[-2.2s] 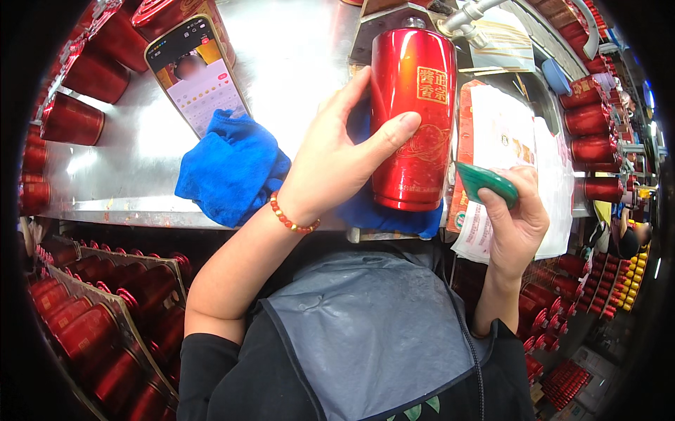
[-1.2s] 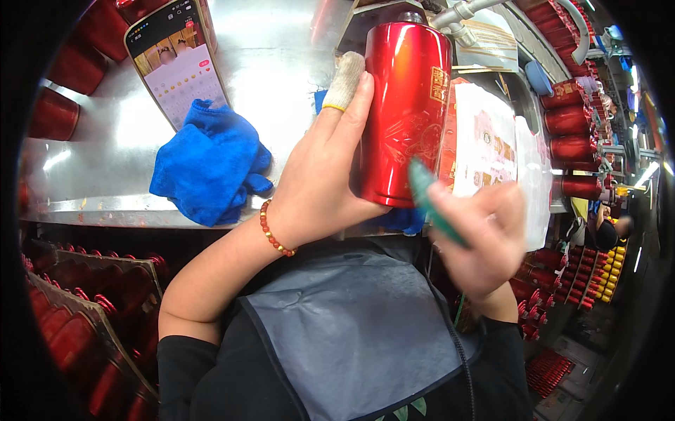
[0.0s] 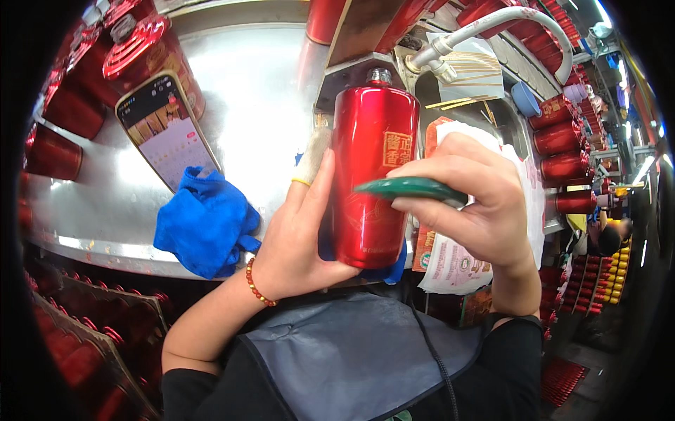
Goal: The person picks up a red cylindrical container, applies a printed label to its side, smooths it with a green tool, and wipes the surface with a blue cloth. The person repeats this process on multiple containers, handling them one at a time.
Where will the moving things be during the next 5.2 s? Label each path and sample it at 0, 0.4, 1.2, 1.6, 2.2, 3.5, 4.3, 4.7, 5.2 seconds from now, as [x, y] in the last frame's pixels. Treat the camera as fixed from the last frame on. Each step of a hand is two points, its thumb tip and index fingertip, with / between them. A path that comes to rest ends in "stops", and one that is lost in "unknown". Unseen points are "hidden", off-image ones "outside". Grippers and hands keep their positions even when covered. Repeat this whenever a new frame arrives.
red bottle with gold lettering: [373, 172] [369, 177] [367, 172] [369, 171] [357, 170] [356, 173] [390, 148] stops
green scraper tool: [409, 189] [400, 161] [456, 90] [414, 226] [459, 185] [517, 119] [568, 241] [587, 261] [509, 276]
thin gold decal strip: hidden hidden hidden hidden hidden hidden [515, 200] [532, 213] [430, 253]
left hand: [359, 250]/[332, 143] [356, 254]/[329, 148] [357, 254]/[331, 148] [354, 251]/[329, 143] [341, 246]/[321, 144] [355, 259]/[329, 175] [480, 223]/[489, 128] [488, 241]/[483, 234] [370, 282]/[371, 283]
right hand: [411, 200]/[401, 177] [425, 129]/[415, 109] [427, 127]/[424, 108] [403, 249]/[407, 221] [439, 204]/[441, 186] [508, 92]/[508, 90] [550, 173]/[540, 160] [592, 187]/[581, 169] [512, 227]/[509, 212]

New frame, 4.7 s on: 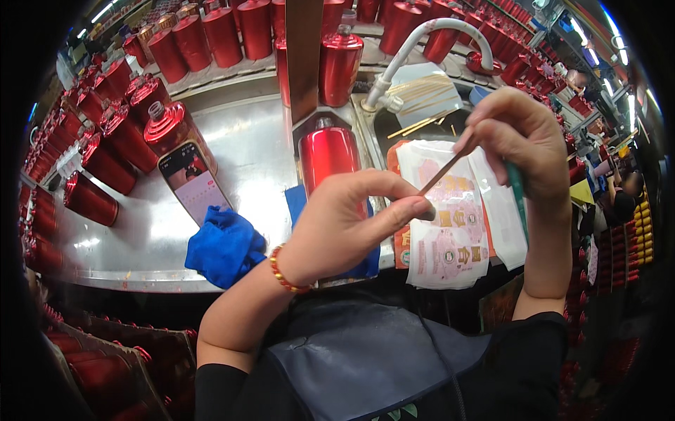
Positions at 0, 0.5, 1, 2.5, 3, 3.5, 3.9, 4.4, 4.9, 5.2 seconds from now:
red bottle with gold lettering: [331, 168] [331, 168] [331, 168] [334, 192] stops
green scraper tool: [517, 192] [493, 255] [424, 293] [410, 279] stops
thin gold decal strip: [441, 174] [399, 245] [373, 270] [359, 253] [357, 254] [360, 254] [346, 260] [348, 260] [344, 260] [343, 261]
left hand: [415, 208]/[416, 207] [343, 266]/[346, 270] [360, 278]/[360, 273] [344, 254]/[299, 191] [347, 259]/[299, 192] [346, 259]/[299, 193] [344, 281]/[360, 267] [336, 266]/[325, 221] [349, 261]/[309, 196] [340, 269]/[305, 210]
right hand: [483, 129]/[469, 122] [480, 210]/[475, 199] [385, 278]/[379, 261] [374, 251]/[382, 251] [371, 250]/[380, 252] [370, 251]/[379, 252] stops

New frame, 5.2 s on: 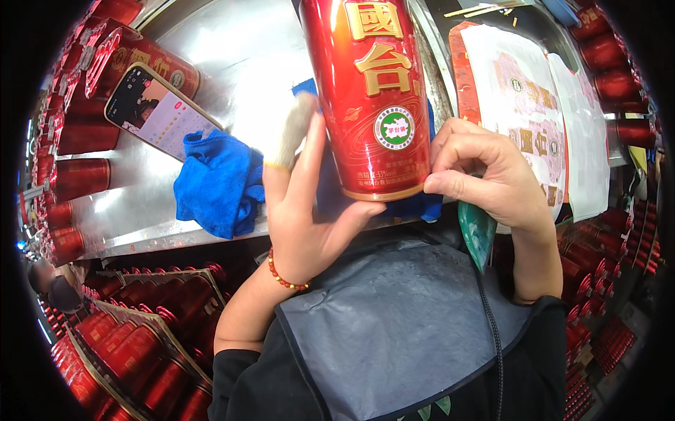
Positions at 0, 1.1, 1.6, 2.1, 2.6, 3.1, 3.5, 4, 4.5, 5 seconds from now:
thin gold decal strip: [386, 196] [392, 195] [393, 196] [393, 196] [415, 190] [394, 195] stops
left hand: [382, 203]/[322, 119] [402, 199]/[343, 89] [390, 201]/[313, 94] [381, 200]/[317, 101] [380, 224]/[399, 213] [399, 192]/[359, 103] [378, 219]/[360, 170] [404, 182]/[393, 106] [396, 197]/[328, 96] [398, 197]/[355, 98]
right hand: [424, 187]/[438, 187] [426, 187]/[438, 188] [437, 192]/[447, 191] [441, 184]/[448, 188] [433, 183]/[439, 183] [434, 180]/[441, 183] [427, 183]/[437, 184] [435, 183]/[438, 186] [427, 187]/[433, 189] [433, 185]/[438, 191]

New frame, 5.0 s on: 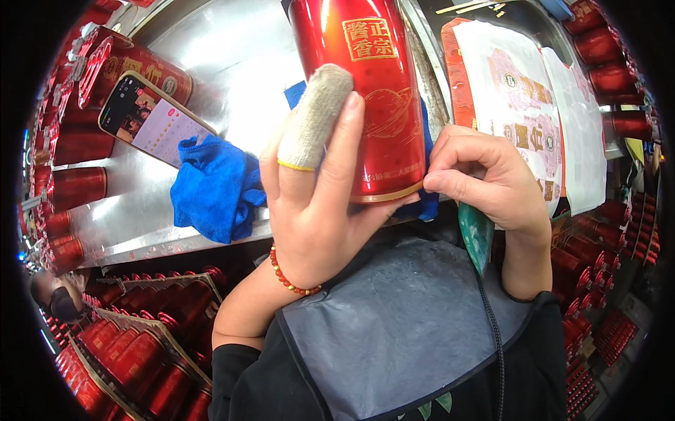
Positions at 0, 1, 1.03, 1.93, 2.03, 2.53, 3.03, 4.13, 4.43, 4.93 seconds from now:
red bottle with gold lettering: [363, 93] [356, 94] [356, 94] [355, 85] [357, 83] [357, 84] [353, 85] stops
green scraper tool: [476, 234] [470, 223] [470, 223] [499, 124] [488, 117] [472, 127] [469, 125] [462, 86] [456, 70] [433, 82]
thin gold decal strip: [390, 196] [395, 195] [395, 195] [383, 191] [384, 191] [392, 191] [387, 191] [401, 182] [396, 184] [393, 183]
left hand: [394, 196]/[347, 99] [371, 197]/[314, 106] [370, 197]/[314, 106] [324, 207]/[297, 144] [339, 198]/[300, 126] [378, 195]/[304, 106] [372, 193]/[302, 105] [353, 214]/[381, 209] [350, 214]/[375, 210] [345, 218]/[375, 214]
right hand: [429, 183]/[434, 189] [419, 183]/[429, 153] [419, 183]/[429, 153] [438, 65]/[420, 52] [421, 51]/[400, 38] [394, 74]/[377, 50] [389, 70]/[382, 44] [384, 36]/[375, 15] [372, 47]/[355, 26] [331, 49]/[344, 27]

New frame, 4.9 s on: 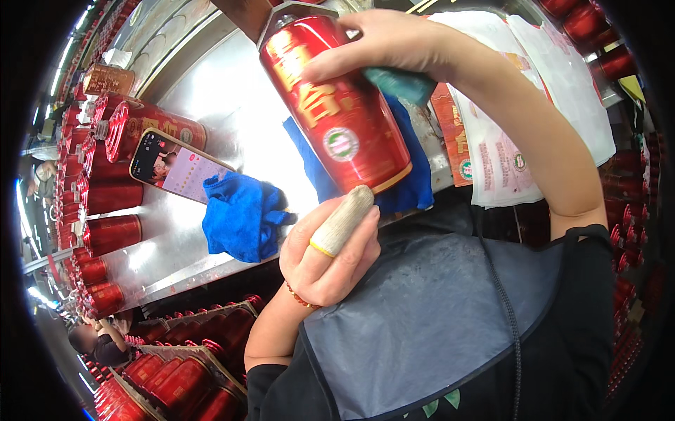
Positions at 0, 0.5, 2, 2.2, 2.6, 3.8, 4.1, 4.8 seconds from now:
green scraper tool: [401, 84] [399, 90] [412, 84] [412, 105] [451, 218] [465, 195] [456, 194] [424, 91]
thin gold decal strip: [390, 182] [390, 182] [390, 180] [376, 188] [374, 194] [381, 190] [382, 187] [385, 180]
left hand: [354, 221]/[375, 211] [352, 221]/[375, 208] [376, 214]/[364, 185] [367, 188]/[317, 138] [363, 198]/[295, 136] [341, 199]/[297, 148] [358, 228]/[361, 210] [364, 225]/[371, 206]
right hand: [302, 84]/[318, 57] [300, 82]/[322, 51] [322, 68]/[321, 54] [315, 80]/[327, 52] [392, 198]/[388, 99] [399, 153]/[386, 96] [389, 158]/[376, 97] [345, 74]/[345, 59]

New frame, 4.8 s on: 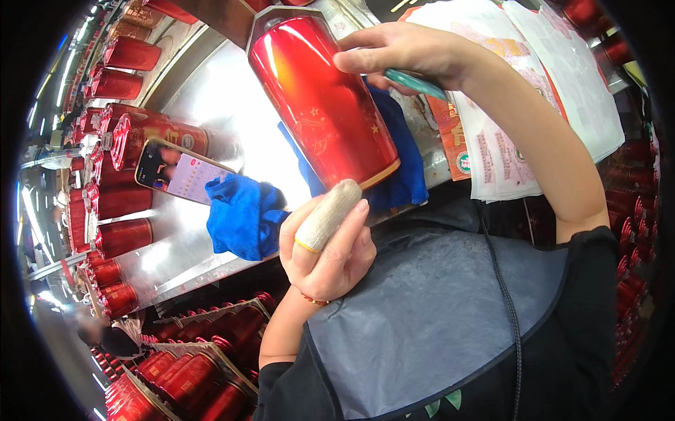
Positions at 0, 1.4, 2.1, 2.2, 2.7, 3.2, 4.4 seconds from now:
green scraper tool: [416, 84] [414, 54] [467, 178] [454, 206] [464, 166] [445, 157] [414, 100]
thin gold decal strip: [380, 177] [386, 175] [375, 182] [365, 187] [376, 181] [394, 170] [372, 185]
left hand: [358, 222]/[363, 203] [371, 221]/[371, 203] [372, 200]/[312, 150] [370, 191]/[309, 141] [364, 192]/[326, 160] [367, 218]/[387, 204] [341, 206]/[326, 195]
right hand: [329, 73]/[337, 58] [316, 62]/[329, 52] [386, 138]/[379, 69] [386, 177]/[375, 90] [384, 135]/[375, 75] [356, 146]/[349, 81] [318, 102]/[318, 71]

